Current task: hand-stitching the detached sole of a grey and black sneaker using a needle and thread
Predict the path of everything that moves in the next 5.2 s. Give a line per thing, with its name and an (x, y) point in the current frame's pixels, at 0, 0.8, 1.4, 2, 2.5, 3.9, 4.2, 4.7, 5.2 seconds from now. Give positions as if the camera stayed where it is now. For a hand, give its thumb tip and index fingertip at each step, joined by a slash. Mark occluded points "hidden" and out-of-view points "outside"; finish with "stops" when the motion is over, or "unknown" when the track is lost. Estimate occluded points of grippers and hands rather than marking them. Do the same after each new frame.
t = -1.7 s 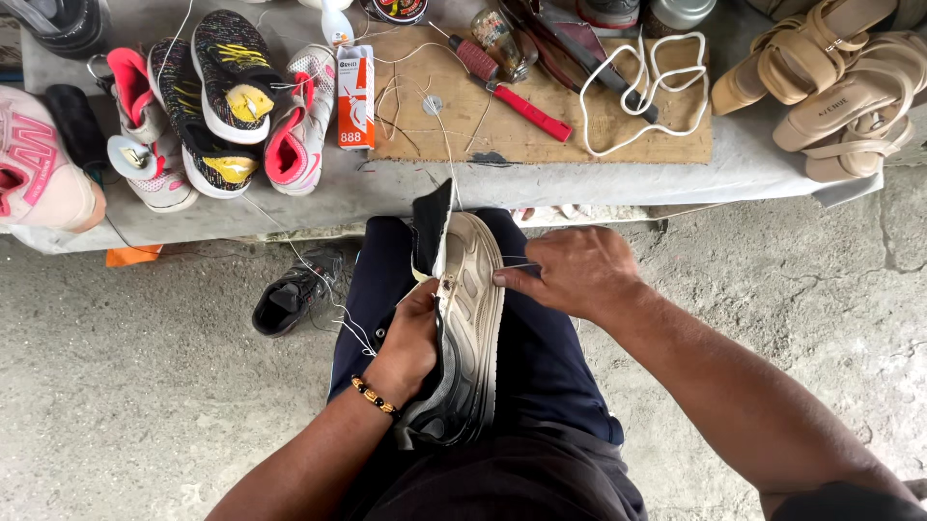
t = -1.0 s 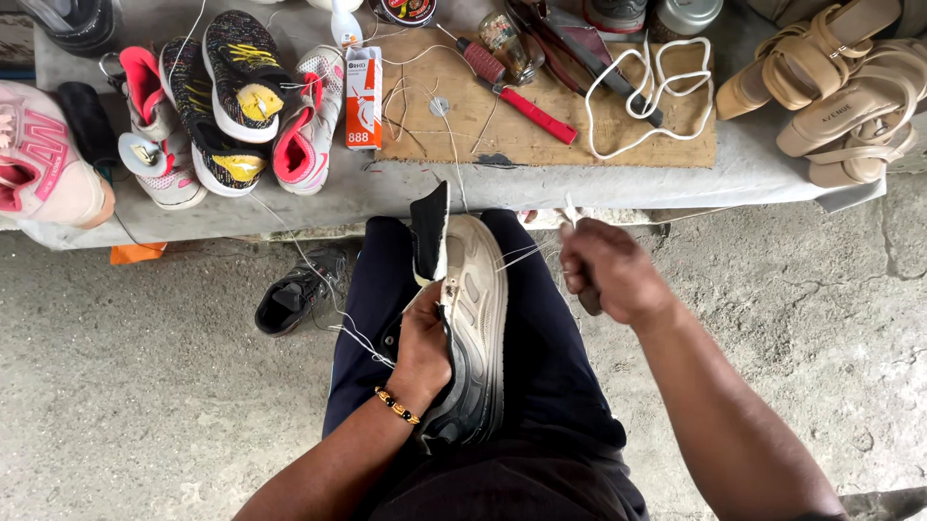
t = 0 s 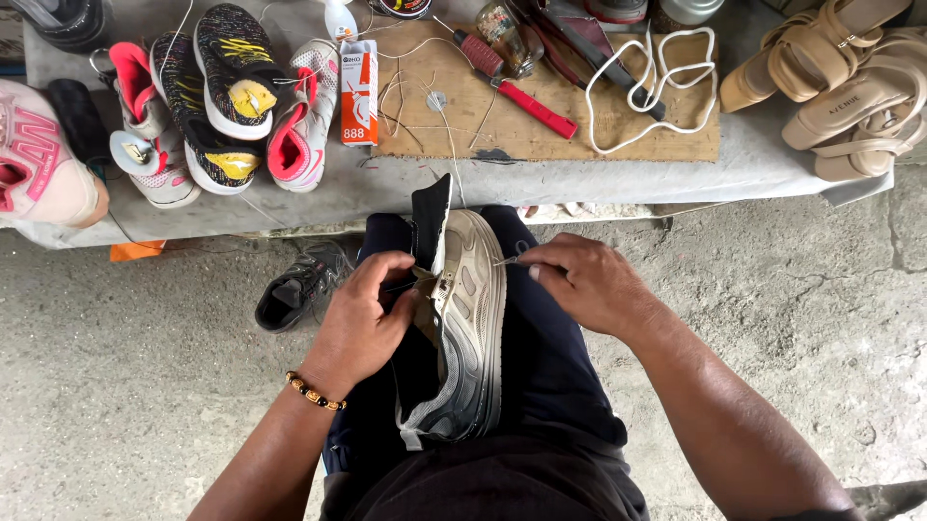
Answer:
stitching awl needle: (536, 262) (549, 279) (545, 270) (533, 261) (573, 297) (521, 271) (522, 270) (545, 263) (533, 289)
white stitching thread: (507, 260) (514, 262) (516, 260) (510, 258) (518, 254) (506, 254) (409, 284) (399, 287) (346, 311)
left hand: (415, 293)/(412, 257) (402, 293)/(398, 269) (402, 295)/(403, 275) (402, 296)/(403, 278) (406, 305)/(382, 330) (405, 321)/(407, 312) (386, 291)/(352, 310) (399, 309)/(381, 308) (464, 309)/(462, 293)
right hand: (536, 261)/(519, 255) (551, 278)/(534, 283) (546, 279)/(534, 267) (536, 262)/(524, 255) (563, 270)/(539, 276) (474, 287)/(517, 278) (475, 282)/(516, 280) (508, 273)/(524, 250) (546, 294)/(522, 262)

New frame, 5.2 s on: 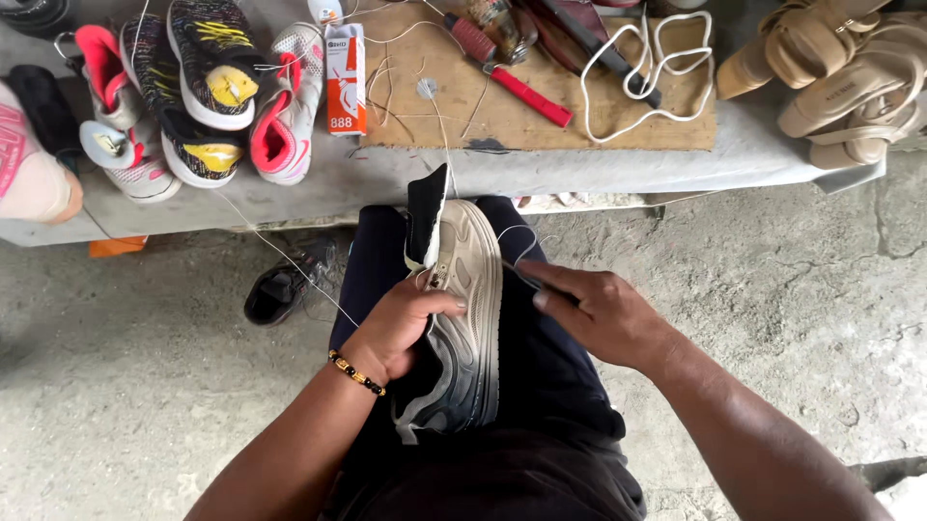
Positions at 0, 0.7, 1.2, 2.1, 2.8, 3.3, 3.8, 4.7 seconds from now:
stitching awl needle: (530, 282) (522, 275) (499, 266) (508, 268) (515, 262) (593, 295) (522, 276) (512, 272)
white stitching thread: (339, 307) (342, 312) (342, 316) (349, 294) (348, 338) (345, 339) (351, 341) (362, 294)
left hand: (460, 303)/(457, 286) (464, 319)/(464, 288) (466, 323)/(466, 289) (393, 321)/(406, 314) (459, 279)/(468, 272) (452, 279)/(449, 280) (456, 284)/(453, 283) (287, 322)/(316, 286)
right hand: (544, 287)/(519, 255) (548, 285)/(517, 271) (512, 274)/(491, 273) (517, 274)/(505, 267) (490, 269)/(533, 266) (586, 234)/(586, 270) (532, 277)/(514, 264) (476, 290)/(502, 277)

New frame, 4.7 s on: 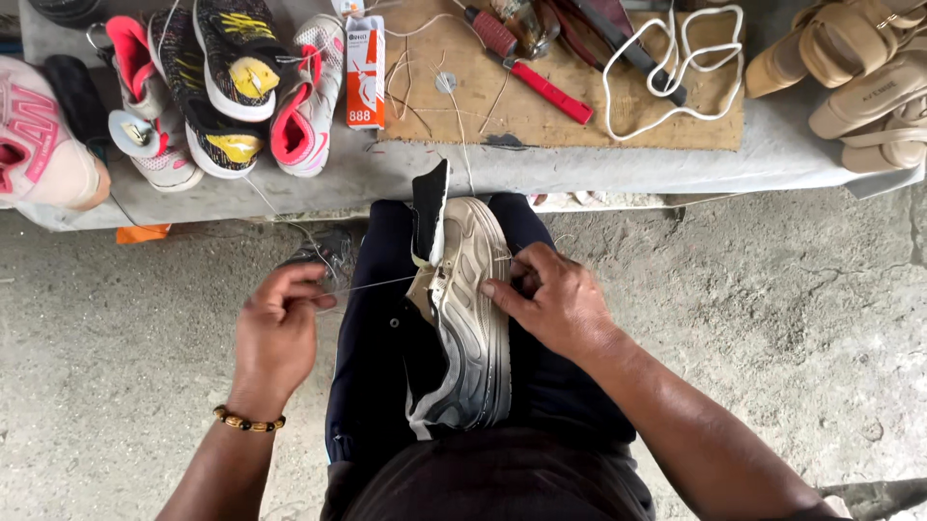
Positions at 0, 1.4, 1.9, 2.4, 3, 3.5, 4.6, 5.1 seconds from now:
stitching awl needle: (524, 268) (563, 256) (555, 260) (518, 260) (598, 269) (539, 286) (509, 267) (517, 267)
white stitching thread: (374, 285) (422, 271) (514, 255) (409, 258) (533, 257) (366, 288) (366, 288) (382, 305)
left hand: (300, 310)/(330, 276) (405, 271)/(401, 287) (418, 288)/(433, 271) (387, 261)/(350, 281) (440, 284)/(453, 271) (480, 308)/(473, 283) (488, 303)/(480, 272) (347, 328)/(352, 320)
right hand: (488, 285)/(515, 272) (550, 265)/(537, 236) (536, 247)/(523, 239) (478, 273)/(519, 277) (592, 266)/(571, 252) (547, 288)/(522, 261) (522, 269)/(501, 269) (530, 276)/(509, 263)

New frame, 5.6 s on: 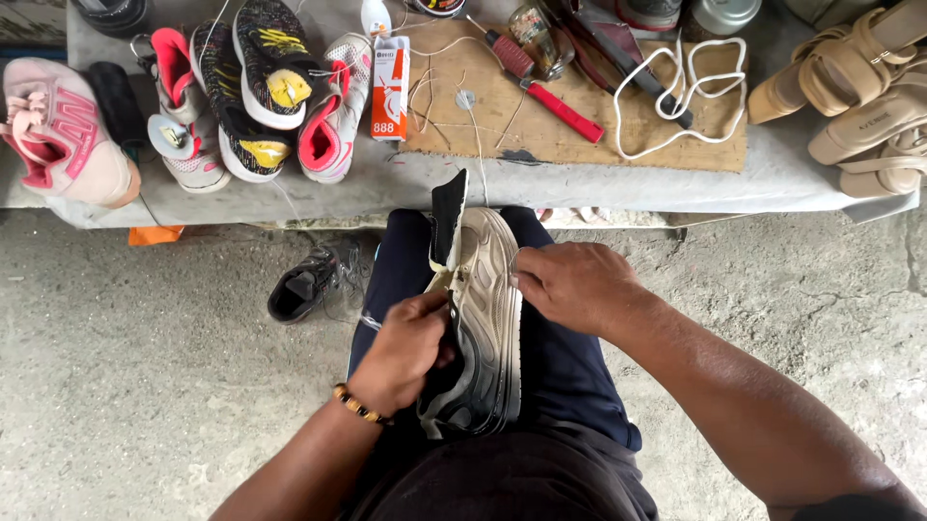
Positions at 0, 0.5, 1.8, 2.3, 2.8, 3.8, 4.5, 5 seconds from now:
stitching awl needle: (519, 276) (537, 274) (542, 266) (550, 275) (747, 299) (545, 276) (533, 281) (613, 281)
white stitching thread: (371, 320) (372, 329) (396, 311) (407, 303) (582, 247) (532, 268) (407, 267) (405, 269)
left hand: (450, 314)/(467, 309) (485, 293)/(493, 287) (367, 337)/(369, 331) (361, 311)/(357, 333) (426, 331)/(429, 323) (427, 299)/(422, 285) (369, 261)/(341, 292) (352, 249)/(332, 234)
right hand: (518, 275)/(526, 276) (512, 280)/(560, 279) (553, 272)/(536, 258) (578, 277)/(552, 271) (819, 248)/(794, 196) (514, 277)/(537, 260) (497, 288)/(535, 295) (636, 237)/(628, 225)

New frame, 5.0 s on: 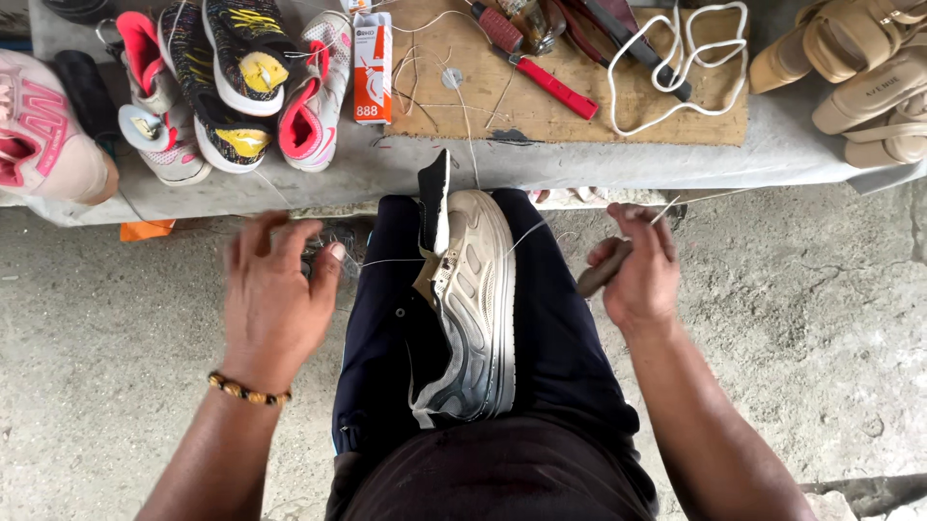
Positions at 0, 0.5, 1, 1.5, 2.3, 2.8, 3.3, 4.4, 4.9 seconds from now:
stitching awl needle: (608, 265) (557, 276) (549, 287) (527, 274) (522, 270) (533, 273) (514, 273) (545, 260) (589, 293)
white stitching thread: (391, 260) (393, 258) (393, 258) (393, 258) (393, 258) (414, 260) (373, 275) (382, 264) (531, 265)
left hand: (335, 241)/(314, 226) (484, 275)/(486, 272) (485, 311)/(480, 285) (485, 314)/(478, 283) (490, 309)/(486, 282) (404, 264)/(402, 257) (445, 298)/(461, 289) (486, 286)/(483, 281) (477, 300)/(483, 278)
right hand: (631, 219)/(623, 207) (558, 294)/(535, 252) (556, 289)/(528, 267) (555, 278)/(527, 272) (538, 267)/(513, 269) (544, 279)/(514, 267) (517, 275)/(522, 272) (508, 278)/(557, 268) (578, 251)/(564, 286)

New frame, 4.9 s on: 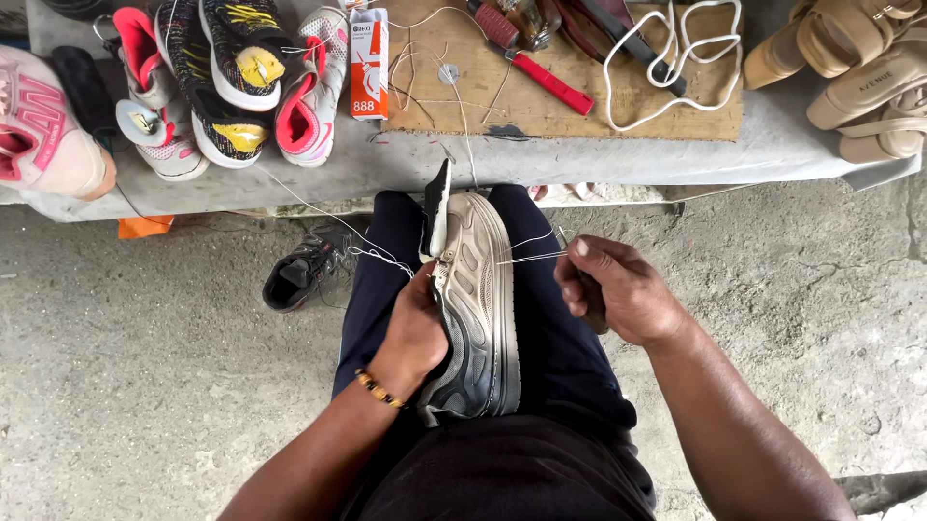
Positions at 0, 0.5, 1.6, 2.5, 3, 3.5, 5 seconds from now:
stitching awl needle: (588, 285) (532, 256) (563, 265) (527, 264) (547, 278) (540, 282) (514, 270)
white stitching thread: (530, 258) (388, 301) (527, 241) (413, 251) (364, 275) (371, 274) (370, 271)
left hand: (477, 293)/(483, 271) (351, 317)/(366, 291) (423, 293)/(440, 272) (383, 245)/(358, 260) (471, 286)/(475, 269) (485, 311)/(481, 283) (480, 308)/(474, 285)
right hand: (578, 243)/(563, 279) (544, 257)/(527, 250) (530, 272)/(531, 227) (494, 288)/(523, 288) (566, 299)/(541, 271) (559, 293)/(530, 271) (526, 270)/(503, 267)

